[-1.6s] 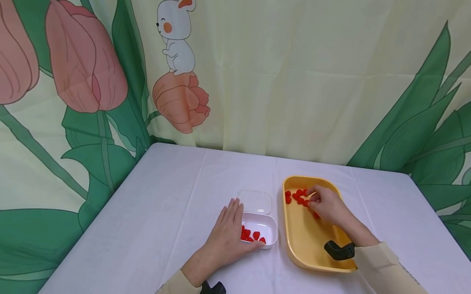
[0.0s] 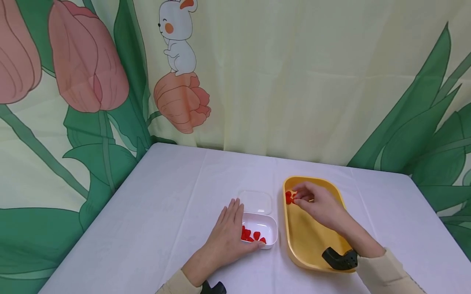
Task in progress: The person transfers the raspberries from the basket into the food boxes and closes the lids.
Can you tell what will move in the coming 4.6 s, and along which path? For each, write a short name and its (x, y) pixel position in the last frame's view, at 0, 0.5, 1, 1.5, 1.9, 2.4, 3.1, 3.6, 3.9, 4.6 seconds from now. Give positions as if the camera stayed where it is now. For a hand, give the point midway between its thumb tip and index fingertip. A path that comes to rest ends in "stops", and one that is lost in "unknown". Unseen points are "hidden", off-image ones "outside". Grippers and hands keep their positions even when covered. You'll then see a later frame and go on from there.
red raspberry: (290, 199) (283, 203) (276, 207) (268, 214) (262, 219) (257, 228) (250, 225) stops
right hand: (297, 198) (286, 200) (279, 205) (270, 211) (264, 218) (261, 224) (269, 209) (294, 197) (305, 197) (312, 205)

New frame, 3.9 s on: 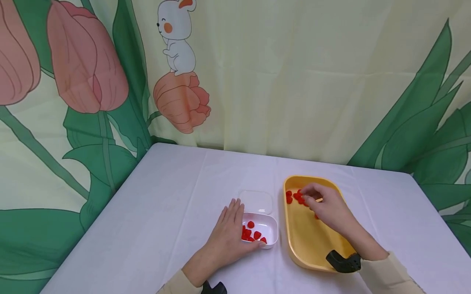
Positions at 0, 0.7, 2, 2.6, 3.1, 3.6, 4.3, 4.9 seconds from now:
red raspberry: (316, 216) (316, 216) (314, 216) (312, 219) (311, 219) (310, 218) (302, 210) (291, 206)
right hand: (305, 197) (313, 205) (316, 217) (315, 219) (314, 218) (314, 217) (305, 210) (293, 204)

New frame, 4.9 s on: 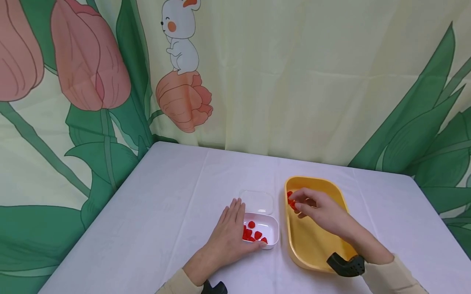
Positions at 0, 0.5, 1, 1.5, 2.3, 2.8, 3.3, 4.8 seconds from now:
red raspberry: (293, 206) (280, 207) (266, 215) (262, 223) stops
right hand: (295, 205) (283, 206) (269, 216) (264, 224) (268, 216) (281, 202) (293, 197) (313, 200)

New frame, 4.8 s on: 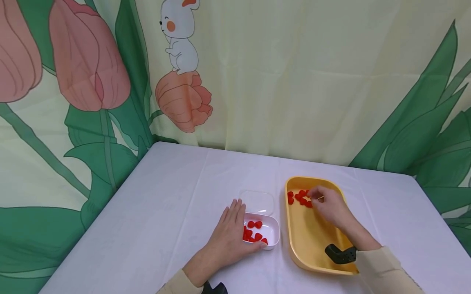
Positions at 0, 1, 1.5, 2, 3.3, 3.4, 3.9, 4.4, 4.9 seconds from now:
red raspberry: (308, 204) (304, 209) (304, 209) (304, 209) (297, 200) (295, 199) (284, 203) (275, 210) (266, 217)
right hand: (314, 200) (311, 207) (311, 208) (310, 208) (302, 198) (300, 198) (290, 202) (280, 208) (270, 216)

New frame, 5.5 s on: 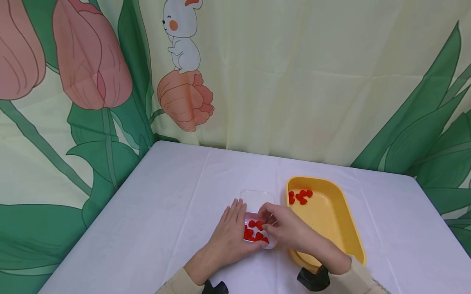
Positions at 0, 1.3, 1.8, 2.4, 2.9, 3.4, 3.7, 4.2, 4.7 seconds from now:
right hand: (263, 225) (267, 218) (285, 199) (297, 196) (303, 195) (308, 195) (313, 194) (309, 200) (306, 201)

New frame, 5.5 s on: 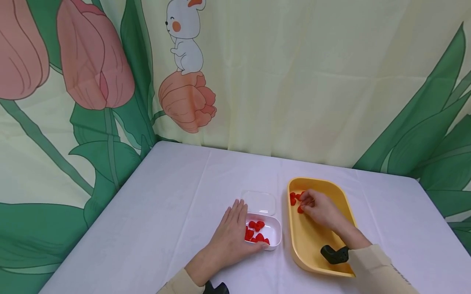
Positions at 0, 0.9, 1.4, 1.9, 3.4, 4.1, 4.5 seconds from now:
red raspberry: (300, 210) (299, 212) (300, 212) (300, 210) (280, 211) (271, 215) (268, 219)
right hand: (304, 207) (302, 210) (301, 210) (303, 209) (283, 208) (273, 214) (269, 218)

